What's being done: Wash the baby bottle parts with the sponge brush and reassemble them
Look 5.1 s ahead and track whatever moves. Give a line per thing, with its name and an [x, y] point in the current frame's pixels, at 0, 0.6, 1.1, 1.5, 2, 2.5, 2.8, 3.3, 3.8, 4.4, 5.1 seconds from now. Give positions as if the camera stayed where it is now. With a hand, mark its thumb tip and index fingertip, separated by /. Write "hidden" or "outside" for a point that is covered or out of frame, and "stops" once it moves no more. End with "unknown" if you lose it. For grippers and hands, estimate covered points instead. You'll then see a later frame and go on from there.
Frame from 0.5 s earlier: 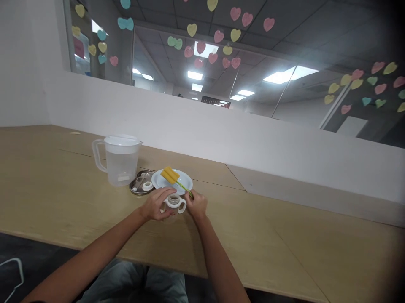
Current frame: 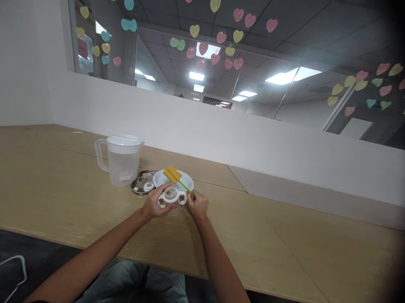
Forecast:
yellow sponge brush with green handle: [179, 180] [172, 185] stops
clear baby bottle with white handles: [171, 199] [148, 176] [151, 174] [151, 174] [151, 175] [150, 175] [151, 175] [151, 176] [153, 176] stops
left hand: [174, 204]/[171, 184] [155, 179]/[152, 168] [157, 183]/[160, 173] [158, 184]/[161, 174] [158, 184]/[162, 174] [158, 183]/[162, 173] [158, 184]/[162, 173] [159, 185]/[163, 174] [160, 185]/[165, 175] stops

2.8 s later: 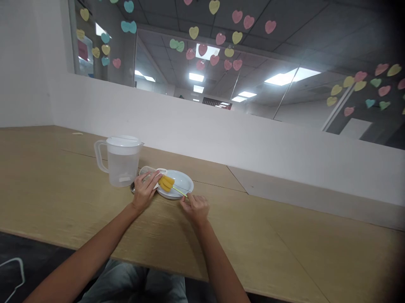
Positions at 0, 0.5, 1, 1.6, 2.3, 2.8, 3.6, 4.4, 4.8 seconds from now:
left hand: [158, 185]/[161, 174] [159, 186]/[163, 175] [159, 186]/[164, 176] [159, 186]/[166, 177] [161, 187]/[167, 177] [162, 188]/[170, 180] [162, 186]/[163, 175] stops
right hand: [186, 195]/[188, 199] [185, 196]/[187, 199] [186, 196]/[187, 200] [185, 195]/[187, 194] [184, 195]/[186, 195] [183, 196]/[184, 196] [186, 193]/[180, 192] [192, 188]/[190, 193] [201, 188]/[198, 195]

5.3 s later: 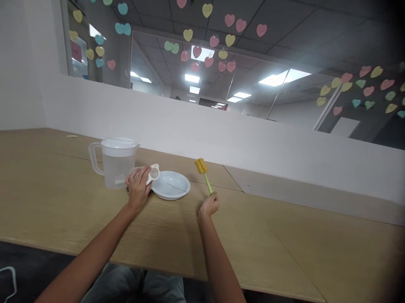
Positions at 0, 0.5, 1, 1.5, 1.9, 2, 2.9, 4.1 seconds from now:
yellow sponge brush with green handle: [205, 173] [196, 187] [193, 187] [190, 187] [188, 190] stops
clear baby bottle with white handles: [145, 175] [156, 170] [155, 170] [165, 191] [165, 203] [165, 203] [163, 206] [163, 206]
clear bottle nipple with straw: hidden hidden hidden hidden [141, 181] [141, 181] hidden [159, 177]
thin wire straw brush: [178, 188] [178, 188] [178, 188] [178, 188] [178, 188] [178, 188] [179, 187] [168, 190]
left hand: [151, 180]/[150, 167] [155, 176]/[168, 169] [159, 170]/[158, 159] [161, 184]/[157, 173] [166, 202]/[163, 188] [167, 203]/[164, 188] unknown
right hand: [217, 194]/[209, 194] [202, 194]/[197, 196] [196, 196]/[192, 198] [192, 197]/[191, 200] [188, 189]/[187, 197] [185, 190]/[186, 198] [189, 188]/[185, 187] [171, 215]/[169, 215]

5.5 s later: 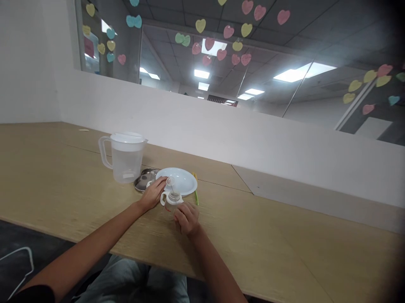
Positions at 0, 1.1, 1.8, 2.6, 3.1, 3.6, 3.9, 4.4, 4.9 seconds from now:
right hand: [175, 215]/[173, 216] [175, 214]/[173, 218] [176, 207]/[172, 208] [171, 209]/[168, 206] [173, 210]/[167, 203] [174, 204]/[167, 198] [172, 202]/[167, 197] [172, 199]/[167, 196] [171, 198]/[166, 195]

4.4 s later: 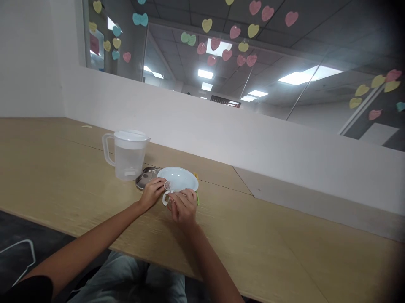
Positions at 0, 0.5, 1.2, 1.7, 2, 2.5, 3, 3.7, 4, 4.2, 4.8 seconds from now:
thin wire straw brush: hidden hidden hidden hidden hidden hidden hidden [178, 195] [178, 194] [179, 194] [185, 191]
right hand: [173, 198]/[168, 195] [172, 197]/[167, 194] [172, 196]/[167, 191] [172, 196]/[167, 191] [171, 197]/[168, 192] [173, 195]/[168, 192] [175, 200]/[172, 199] [186, 204]/[180, 205] [185, 206]/[180, 206] [187, 205]/[181, 205] [209, 201]/[204, 199]

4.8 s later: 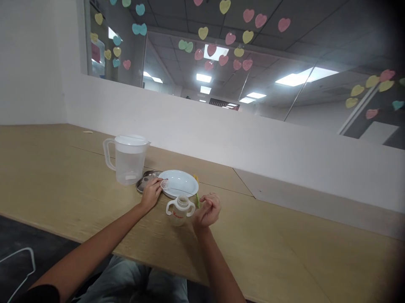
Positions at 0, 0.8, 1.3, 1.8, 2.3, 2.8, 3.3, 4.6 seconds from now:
clear bottle nipple with straw: [164, 184] [168, 184] [170, 185] [173, 185] [175, 176] [181, 180] [184, 188] [183, 200]
thin wire straw brush: [185, 194] [194, 192] [198, 184] [185, 192] [186, 189] [187, 189] [190, 190] [185, 185]
left hand: [163, 184]/[167, 182] [163, 184]/[168, 178] [165, 184]/[167, 184] [169, 184]/[171, 186] [171, 177]/[173, 176] [181, 181]/[181, 178] [182, 191]/[184, 187] [155, 184]/[155, 182]
right hand: [209, 203]/[204, 202] [210, 190]/[206, 189] [210, 190]/[206, 188] [194, 192]/[191, 190] [195, 191]/[192, 192] [195, 191]/[191, 192] [195, 191]/[191, 192] [198, 190]/[193, 189]

